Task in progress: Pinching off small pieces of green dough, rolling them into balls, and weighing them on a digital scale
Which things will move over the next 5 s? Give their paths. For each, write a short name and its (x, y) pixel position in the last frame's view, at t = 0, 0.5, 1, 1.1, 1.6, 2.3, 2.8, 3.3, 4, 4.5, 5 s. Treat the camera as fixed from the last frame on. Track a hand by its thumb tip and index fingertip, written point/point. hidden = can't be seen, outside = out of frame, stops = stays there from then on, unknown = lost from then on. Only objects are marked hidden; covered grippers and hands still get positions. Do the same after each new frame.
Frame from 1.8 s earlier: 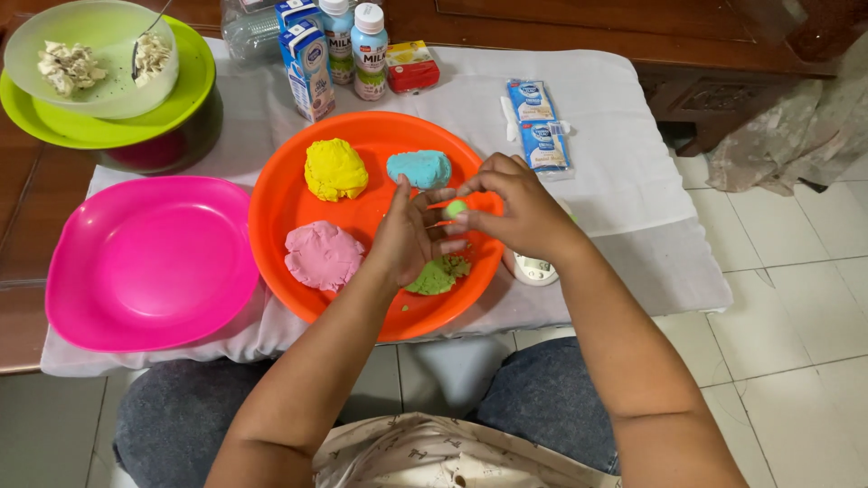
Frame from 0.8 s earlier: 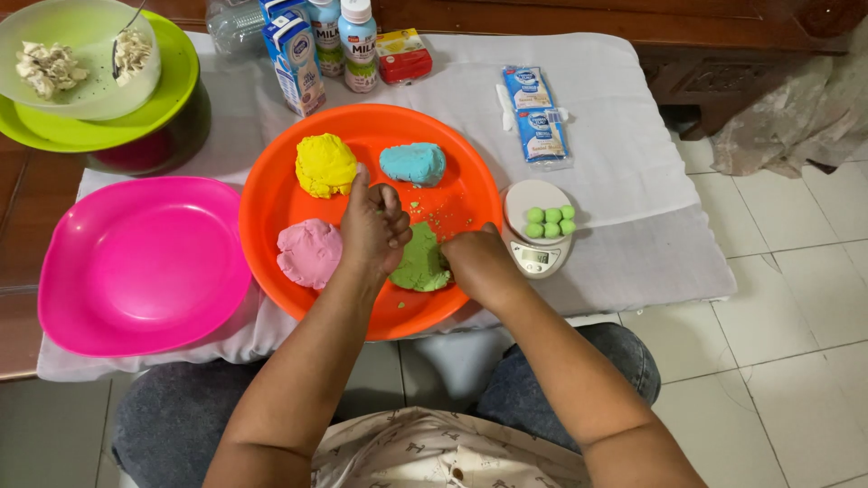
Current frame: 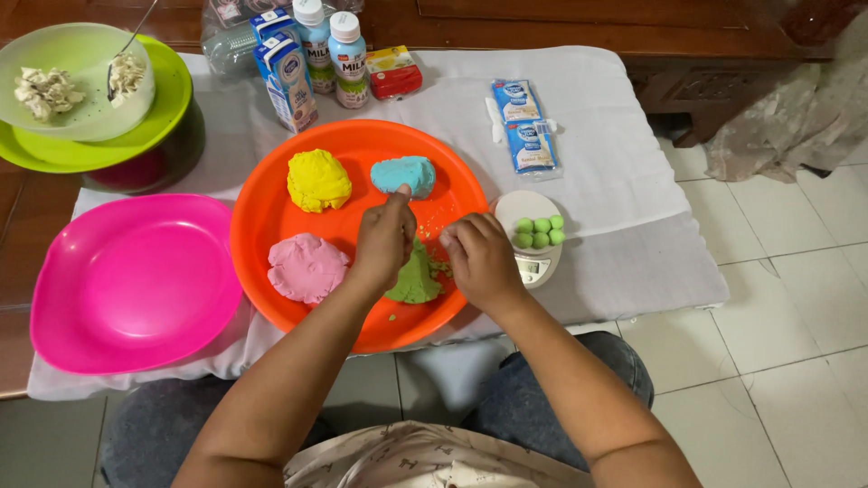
left hand: (402, 187)/(411, 233) (415, 205)/(424, 238) (439, 226)/(441, 229) (435, 223)/(432, 248) (425, 207)/(442, 235) (425, 210)/(429, 256) (434, 216)/(442, 253) (436, 221)/(437, 203) (433, 218)/(431, 256) (434, 220)/(433, 240) (452, 242)/(454, 227)
right hand: (444, 235)/(443, 238) (437, 251)/(460, 266) (450, 252)/(454, 247) (452, 252)/(452, 247) (451, 249)/(454, 248) (455, 245)/(457, 246) (453, 240)/(452, 231) (441, 255)/(442, 242) (451, 242)/(471, 263) (438, 268)/(454, 269) (457, 274)/(453, 254)

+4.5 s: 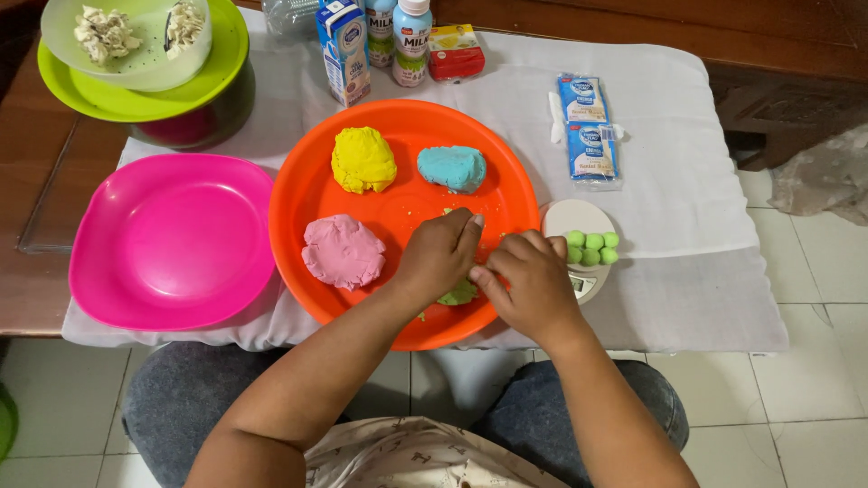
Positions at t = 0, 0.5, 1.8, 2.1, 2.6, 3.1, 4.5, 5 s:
small green dough ball: hidden (455, 240) (455, 234) (464, 244) (466, 243) (492, 233) (425, 235) (435, 234)
left hand: (478, 220)/(472, 240) (494, 246)/(498, 229) (487, 232)/(490, 224) (472, 228)/(476, 207) (453, 189)/(484, 202) (484, 225)/(484, 233) (429, 190)/(438, 215) (445, 188)/(476, 213)
right hand: (475, 272)/(492, 274) (492, 279)/(490, 256) (493, 264)/(497, 252) (496, 259)/(498, 248) (461, 254)/(468, 228) (483, 242)/(491, 223) (479, 275)/(474, 270) (453, 246)/(453, 241)

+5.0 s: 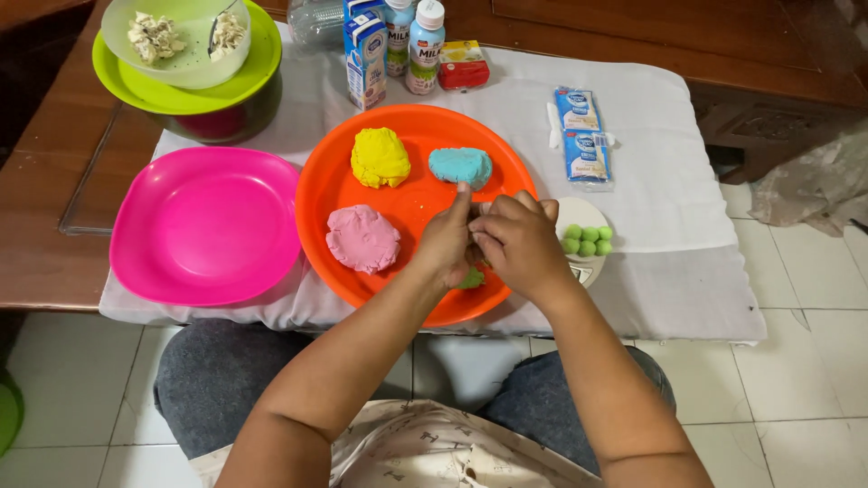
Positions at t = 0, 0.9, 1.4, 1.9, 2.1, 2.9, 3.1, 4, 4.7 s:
small green dough ball: (455, 227) (470, 227) (469, 224) (469, 221) (469, 220) (470, 246) hidden hidden (467, 228)
left hand: (464, 185)/(491, 209) (474, 195)/(483, 230) (481, 213)/(491, 224) (474, 198)/(472, 202) (481, 197)/(480, 204) (484, 222)/(492, 208) (481, 193)/(484, 207) (476, 213)/(486, 220) (480, 209)/(481, 199)
right hand: (473, 237)/(473, 231) (487, 258)/(496, 265) (503, 277)/(495, 253) (490, 256)/(496, 249) (492, 256)/(497, 247) (498, 253)/(501, 245) (495, 250)/(501, 246) (498, 248)/(504, 244) (503, 243)/(510, 241)

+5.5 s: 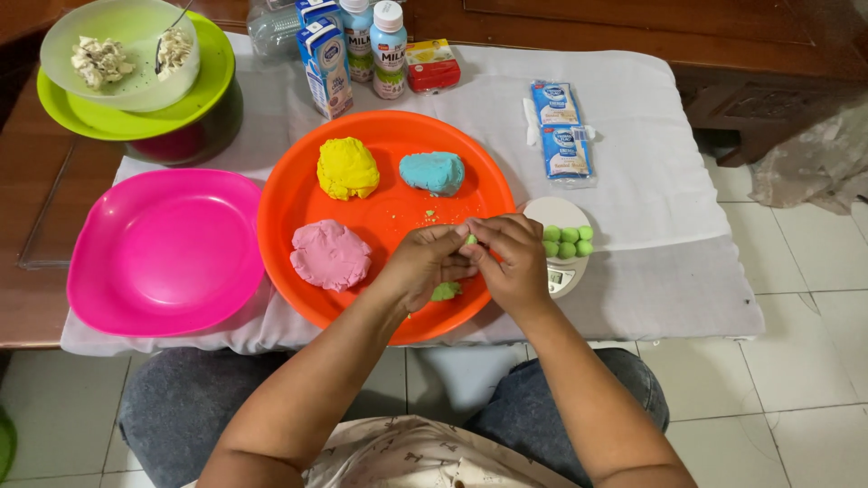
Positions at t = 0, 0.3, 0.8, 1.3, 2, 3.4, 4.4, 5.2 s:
right hand: (463, 247)/(466, 223) (470, 243)/(470, 225) (469, 241)/(470, 220) (475, 248)/(477, 221) (474, 251)/(479, 226) (469, 245)/(475, 221) (483, 237)/(483, 224) (470, 241)/(475, 222)

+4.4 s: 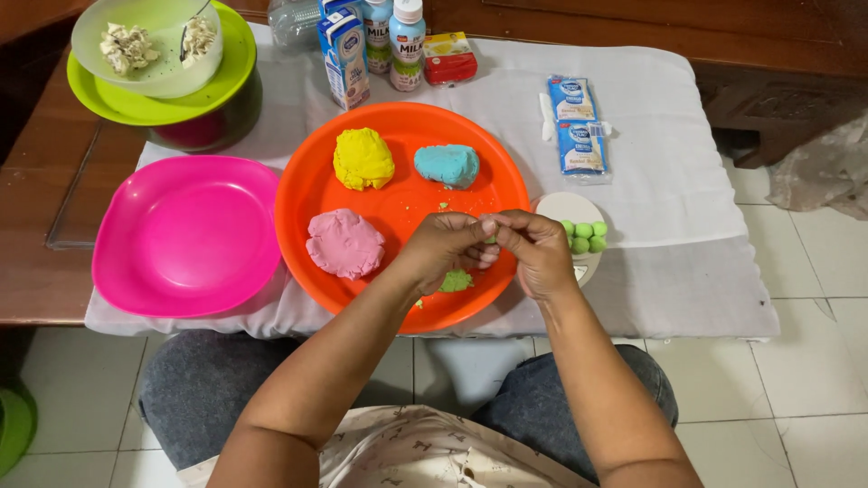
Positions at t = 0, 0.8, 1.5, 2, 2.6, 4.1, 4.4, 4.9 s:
small green dough ball: (491, 237) (492, 228) (492, 229) (494, 221) (491, 223) (561, 205) (553, 217) (557, 222)
left hand: (493, 221)/(486, 240) (487, 214)/(492, 236) (486, 207)/(486, 237) (487, 216)/(483, 230) (484, 215)/(485, 234) (466, 213)/(468, 225) (472, 227)/(470, 229) (468, 224)/(468, 228)
right hand: (499, 231)/(499, 218) (487, 233)/(493, 215) (489, 237)/(500, 207) (503, 232)/(501, 209) (489, 233)/(496, 212) (553, 221)/(554, 198) (548, 233)/(548, 215) (552, 236)/(552, 219)

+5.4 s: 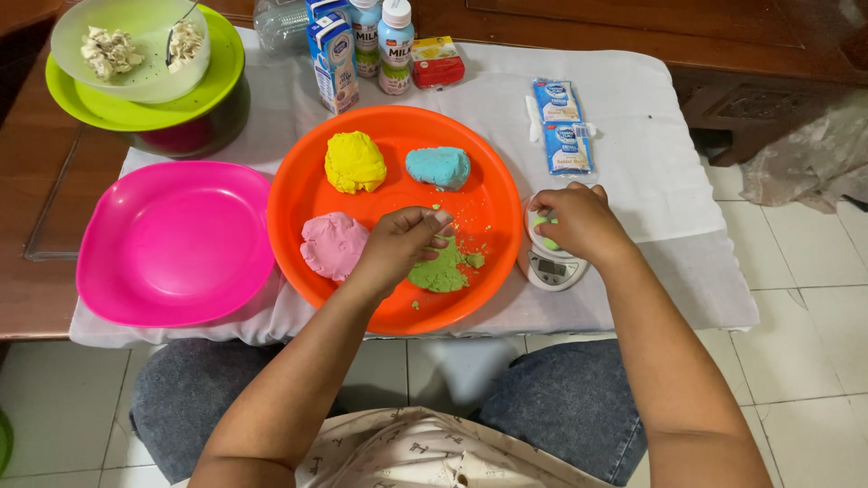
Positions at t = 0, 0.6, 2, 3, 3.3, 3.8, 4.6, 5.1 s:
large green dough lump: (438, 270) (438, 270) (443, 254) (447, 237) (438, 253) (433, 277) stops
small green dough chunk: hidden hidden hidden hidden (476, 245) (468, 224) (476, 231) (455, 242)
left hand: (442, 215)/(447, 223) (444, 214)/(448, 223) (445, 248)/(427, 216) (449, 253)/(423, 219) (444, 266)/(419, 233) (460, 181)/(468, 209) (465, 196)/(453, 242) (456, 223)/(463, 224)
right hand: (539, 231)/(535, 215) (536, 235)/(529, 215) (450, 296)/(466, 273) (459, 254)/(464, 236) (465, 267)/(477, 231) (463, 250)/(472, 216) (472, 247)/(481, 219) (482, 246)/(474, 240)

